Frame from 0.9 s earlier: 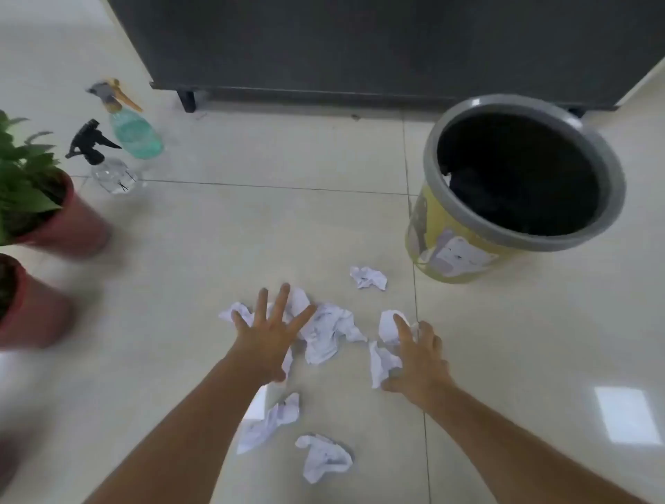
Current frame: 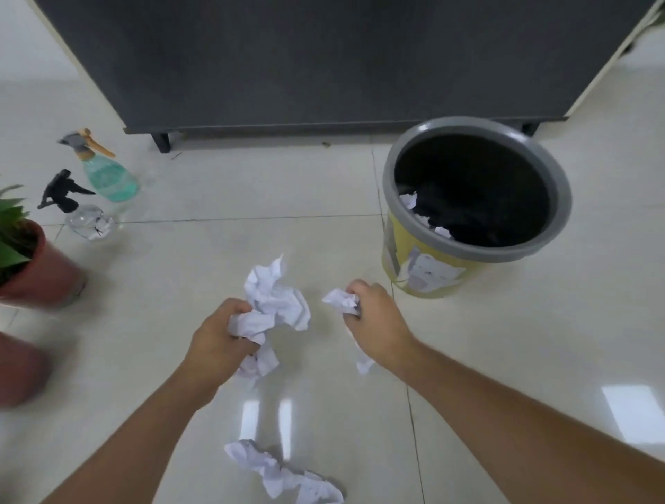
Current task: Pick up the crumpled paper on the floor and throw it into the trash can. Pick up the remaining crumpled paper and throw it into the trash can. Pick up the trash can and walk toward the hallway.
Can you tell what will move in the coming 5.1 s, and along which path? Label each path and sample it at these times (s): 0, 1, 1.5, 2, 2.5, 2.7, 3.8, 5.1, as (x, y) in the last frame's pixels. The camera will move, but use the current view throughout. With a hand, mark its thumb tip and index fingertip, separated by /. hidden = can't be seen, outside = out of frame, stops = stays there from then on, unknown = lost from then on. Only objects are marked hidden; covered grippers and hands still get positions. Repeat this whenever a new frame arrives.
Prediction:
large bunch of crumpled white paper: (268, 310) (464, 223) hidden hidden hidden hidden hidden hidden
small crumpled white paper ball: (365, 366) (365, 366) (343, 305) (343, 334) (345, 259) (466, 151) hidden hidden
pair of crumpled white papers: (283, 477) (283, 477) (301, 491) outside (288, 269) (353, 145) hidden hidden
left hand: (252, 347)/(254, 321) (417, 184)/(395, 155) outside/(305, 446) outside/(322, 501) (284, 275)/(281, 275) (358, 162)/(348, 152) (412, 175)/(393, 159) unknown
right hand: (352, 311)/(345, 304) (486, 147)/(493, 121) (345, 314)/(343, 289) (347, 331)/(349, 326) (344, 271)/(340, 261) (445, 175)/(451, 172) (543, 206)/(539, 195) unknown

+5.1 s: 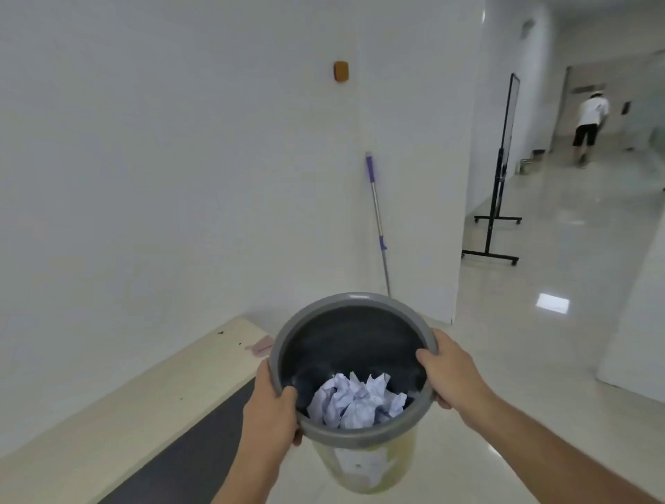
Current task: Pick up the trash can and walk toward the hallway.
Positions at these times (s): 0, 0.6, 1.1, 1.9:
yellow trash can with gray rim: (355, 385) (422, 340) (422, 306) (432, 350)
left hand: (290, 396)/(294, 365) (380, 324)/(380, 308) (385, 287)/(386, 275) (403, 345)/(400, 329)
right hand: (426, 353)/(413, 336) (492, 307)/(482, 298) (472, 279)/(467, 273) (473, 334)/(467, 326)

